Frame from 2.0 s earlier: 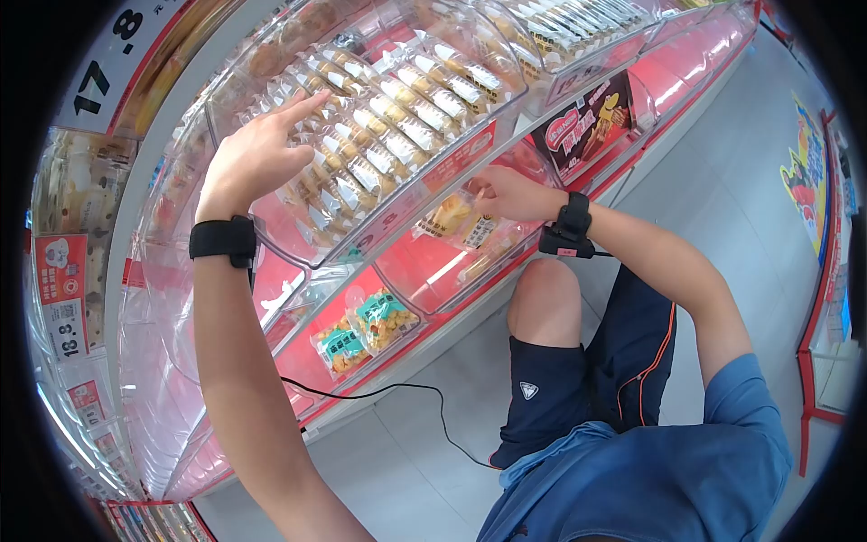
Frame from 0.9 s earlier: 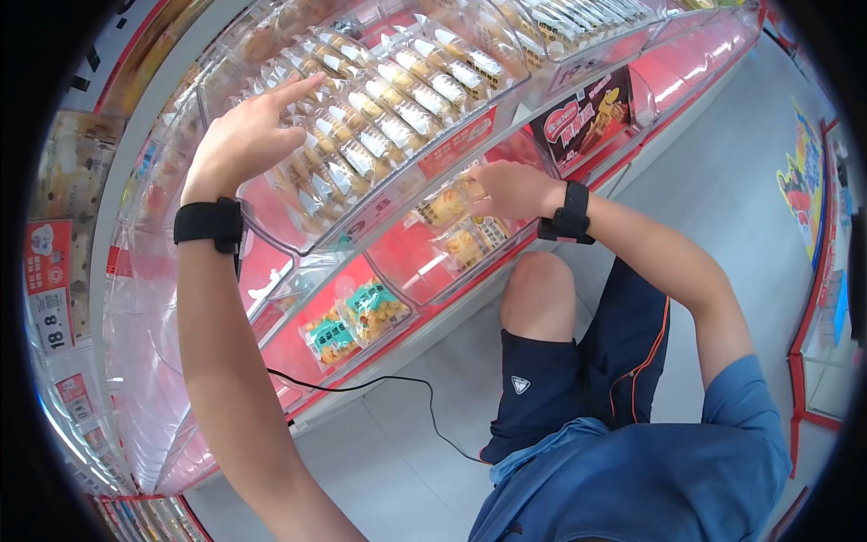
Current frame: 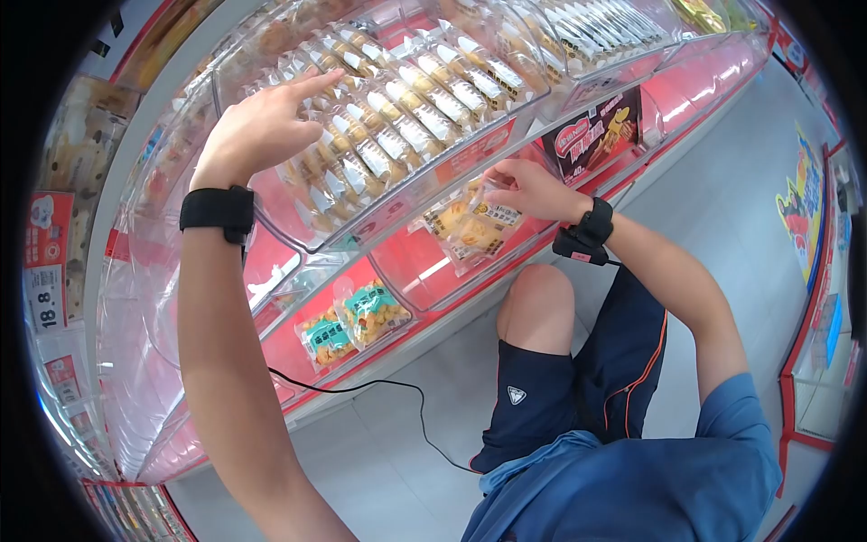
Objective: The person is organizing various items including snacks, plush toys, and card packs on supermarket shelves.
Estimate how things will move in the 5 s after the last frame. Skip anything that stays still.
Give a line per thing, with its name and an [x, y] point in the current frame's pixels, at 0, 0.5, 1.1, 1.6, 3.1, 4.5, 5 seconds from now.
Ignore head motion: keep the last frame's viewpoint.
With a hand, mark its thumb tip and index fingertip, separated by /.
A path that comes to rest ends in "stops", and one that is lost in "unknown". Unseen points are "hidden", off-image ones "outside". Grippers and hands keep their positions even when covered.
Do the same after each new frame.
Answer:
small bunch of clear-wrapped pastry packs: [474, 224] [460, 226] [476, 224] [468, 223] [437, 262] [444, 272] [455, 261]
right hand: [487, 200]/[486, 186] [488, 226]/[471, 225] [504, 201]/[498, 177] [494, 230]/[486, 195] [461, 270]/[448, 242] [460, 265]/[459, 250] [466, 207]/[469, 205]

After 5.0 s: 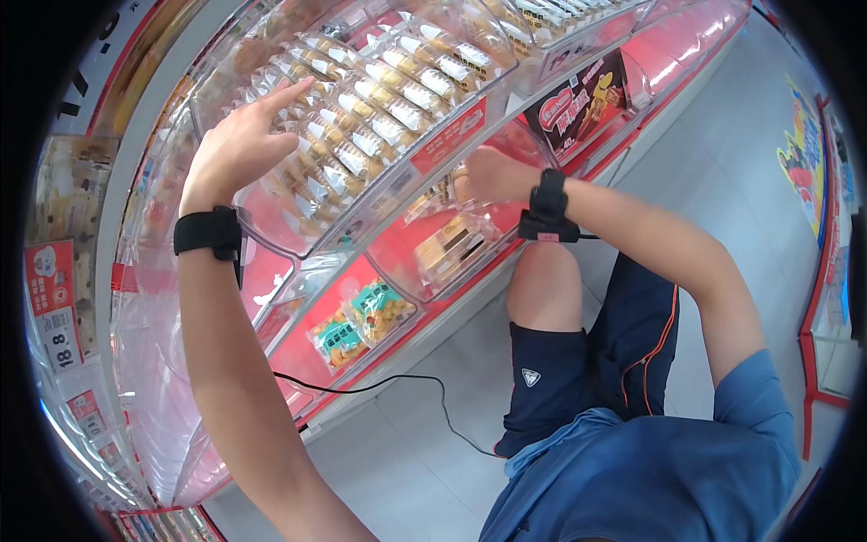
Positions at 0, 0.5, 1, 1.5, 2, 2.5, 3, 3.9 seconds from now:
thick bunch of clear-wrapped pastry packs: hidden hidden hidden [442, 197] [421, 228] [422, 218] [422, 223] [424, 215]
right hand: [459, 192]/[462, 190] [421, 194]/[419, 191] [448, 165]/[440, 158] [471, 209]/[444, 195] [464, 226]/[422, 213] [448, 213]/[428, 196] [445, 207]/[428, 196] [430, 176]/[411, 160]

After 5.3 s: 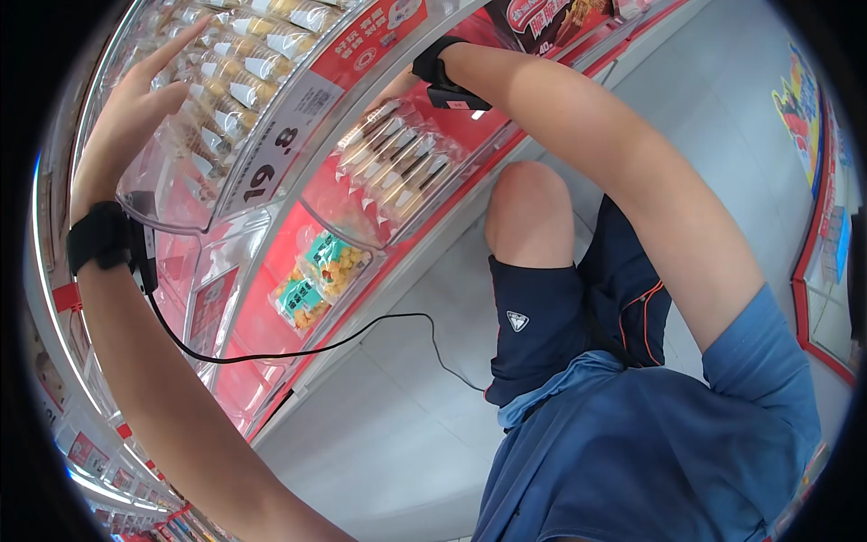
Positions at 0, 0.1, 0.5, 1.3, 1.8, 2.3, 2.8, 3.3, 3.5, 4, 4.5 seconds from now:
thick bunch of clear-wrapped pastry packs: [371, 135] [372, 134] [373, 142] [380, 165] [394, 133] [473, 117] outside outside outside outside outside
left hand: [170, 93]/[202, 22] [171, 92]/[203, 22] [170, 94]/[203, 22] [167, 103]/[200, 20] [171, 101]/[199, 24] [172, 103]/[198, 26] [170, 107]/[198, 28] [175, 109]/[196, 32] [175, 108]/[189, 46] [174, 105]/[197, 27] [175, 101]/[195, 26]
right hand: [379, 123]/[367, 99] [379, 124]/[367, 99] [372, 145]/[363, 119] [371, 147]/[339, 146] [424, 118]/[384, 103] [549, 201]/[462, 13] outside unknown

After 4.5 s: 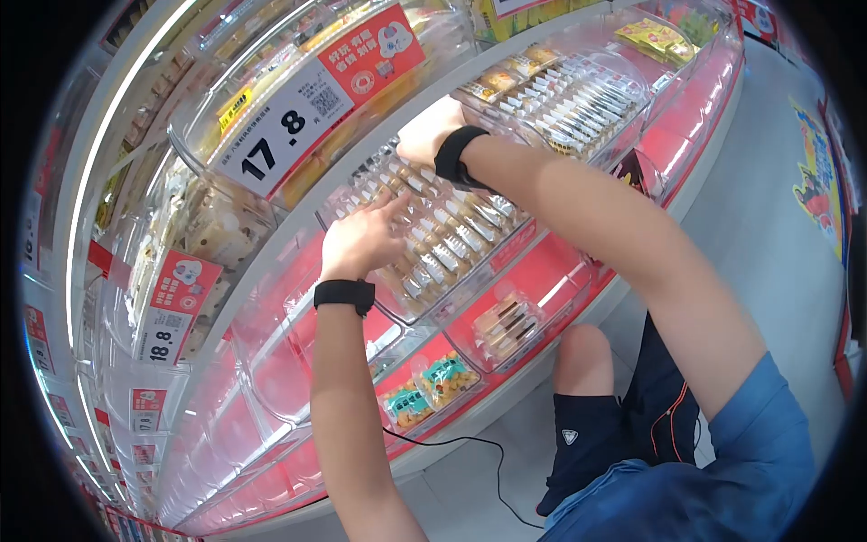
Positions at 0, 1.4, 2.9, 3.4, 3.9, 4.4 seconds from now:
small bunch of clear-wrapped pastry packs: [505, 327] [505, 327] [496, 338] [489, 311] [477, 310] [501, 324]
thick bunch of clear-wrapped pastry packs: [410, 165] [421, 166] [435, 151] stops
right hand: [406, 144]/[414, 127] [425, 187]/[451, 183] [518, 333]/[468, 318] [508, 300]/[474, 292] [490, 299]/[468, 296] [515, 309]/[498, 306]

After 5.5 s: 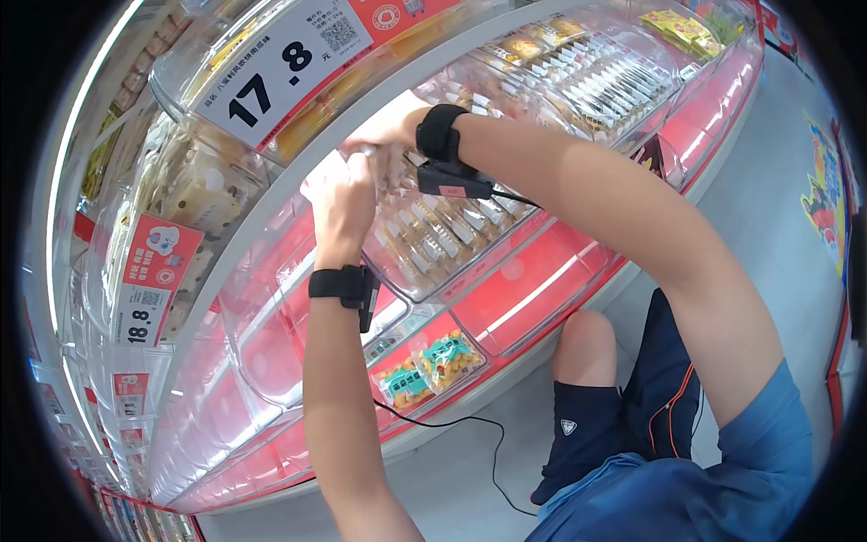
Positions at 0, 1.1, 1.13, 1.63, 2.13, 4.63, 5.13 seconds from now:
left hand: [356, 168]/[351, 154] [371, 154]/[352, 132] [372, 154]/[353, 132] [376, 162]/[367, 126] [398, 190]/[373, 146] [819, 190]/[817, 197] [832, 162]/[830, 167]
right hand: [342, 140]/[345, 132] [517, 204]/[476, 177] [537, 205]/[495, 176] [789, 237]/[782, 202] [810, 281]/[808, 255] unknown

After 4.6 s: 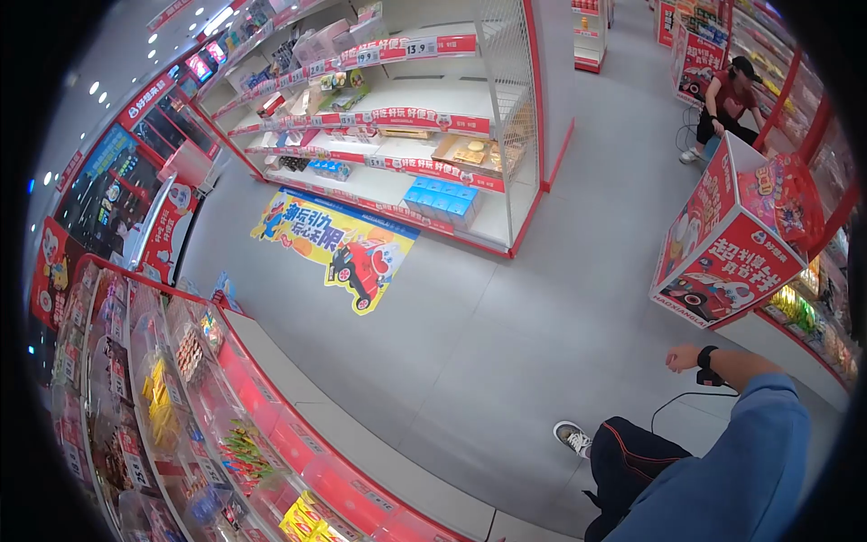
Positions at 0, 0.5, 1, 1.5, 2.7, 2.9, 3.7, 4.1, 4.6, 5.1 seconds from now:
left hand: [501, 539]/[501, 534] outside/[483, 538] outside [474, 485]/[475, 479] [262, 178]/[270, 171] [247, 79]/[254, 72] outside outside outside outside
right hand: [675, 365]/[674, 365] [683, 381]/[683, 382] [681, 429]/[678, 426] [646, 345]/[643, 342] [586, 114]/[582, 111] [553, 2]/outside outside outside outside outside

